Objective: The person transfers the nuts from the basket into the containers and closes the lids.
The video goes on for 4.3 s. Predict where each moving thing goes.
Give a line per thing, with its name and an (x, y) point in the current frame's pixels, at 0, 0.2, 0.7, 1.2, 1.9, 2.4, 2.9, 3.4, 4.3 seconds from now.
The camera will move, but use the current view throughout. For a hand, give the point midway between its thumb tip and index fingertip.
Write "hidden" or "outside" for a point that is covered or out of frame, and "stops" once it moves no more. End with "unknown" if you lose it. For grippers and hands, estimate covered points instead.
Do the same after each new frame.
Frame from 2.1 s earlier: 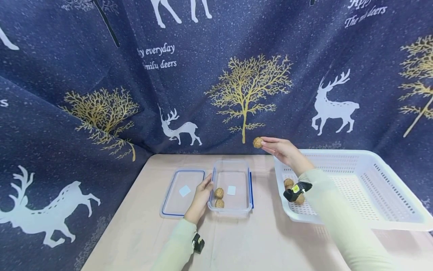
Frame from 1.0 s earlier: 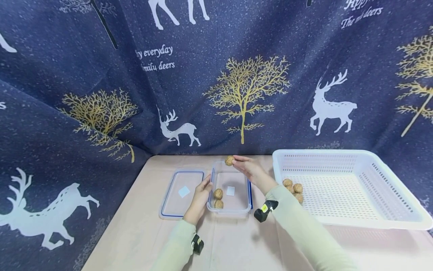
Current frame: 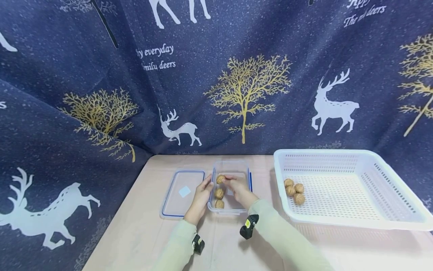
right hand: (222, 179) (221, 181) (221, 182) (225, 179) (224, 167) (232, 151) (249, 141) (266, 134) (297, 148)

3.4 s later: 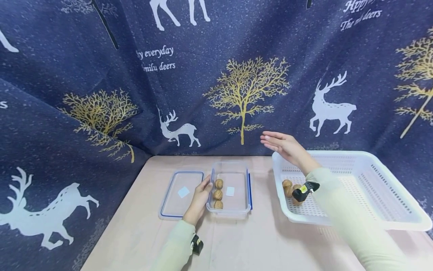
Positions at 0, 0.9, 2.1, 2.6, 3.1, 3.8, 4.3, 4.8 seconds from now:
brown walnut: (296, 187) (296, 187) (296, 187) (297, 189) (298, 189) (299, 180) (297, 168) (293, 161)
right hand: (265, 135) (295, 149) (300, 184) (298, 188) (298, 189) (302, 179) (299, 168) (297, 161)

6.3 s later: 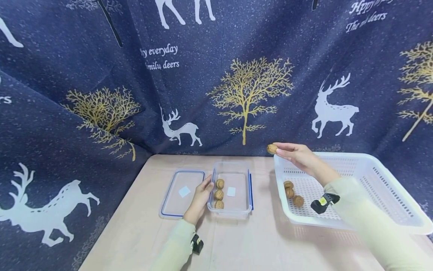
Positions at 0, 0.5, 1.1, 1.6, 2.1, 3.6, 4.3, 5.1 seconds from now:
brown walnut: (272, 149) (257, 150) (238, 157) (229, 170) (224, 178) (226, 189) stops
right hand: (275, 148) (261, 150) (241, 157) (232, 170) (225, 178) (224, 185) (225, 175) (228, 159)

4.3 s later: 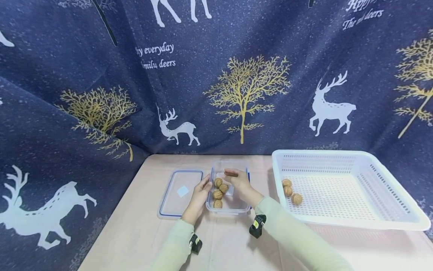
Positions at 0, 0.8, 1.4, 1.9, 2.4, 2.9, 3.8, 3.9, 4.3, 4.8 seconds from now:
right hand: (223, 174) (226, 158) (242, 145) (263, 135) (282, 136) (289, 148) (290, 169) (290, 173) (288, 180) (287, 182)

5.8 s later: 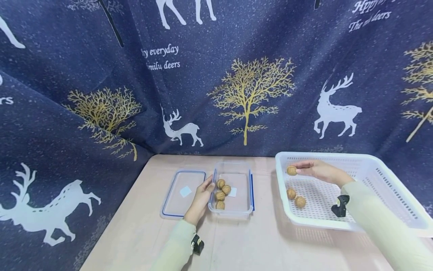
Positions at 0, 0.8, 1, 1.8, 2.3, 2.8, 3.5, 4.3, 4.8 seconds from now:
brown walnut: (292, 170) (288, 159) (285, 156) (274, 148) (266, 149) (251, 155) (239, 166) (225, 181) (223, 189)
right hand: (294, 170) (291, 159) (288, 156) (278, 148) (269, 149) (254, 156) (241, 167) (228, 180) (225, 189)

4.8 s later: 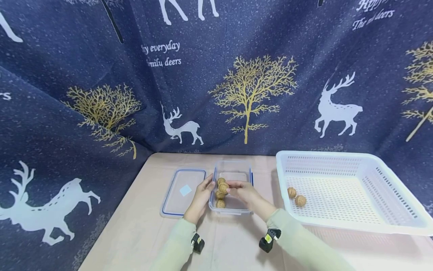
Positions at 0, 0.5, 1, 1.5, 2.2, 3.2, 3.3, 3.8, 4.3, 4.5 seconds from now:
brown walnut: (224, 187) (223, 194) (226, 196) (228, 200) stops
right hand: (226, 188) (224, 193) (226, 194) (226, 189) (233, 171) (265, 143) (269, 142) (284, 142) (294, 154) (293, 158)

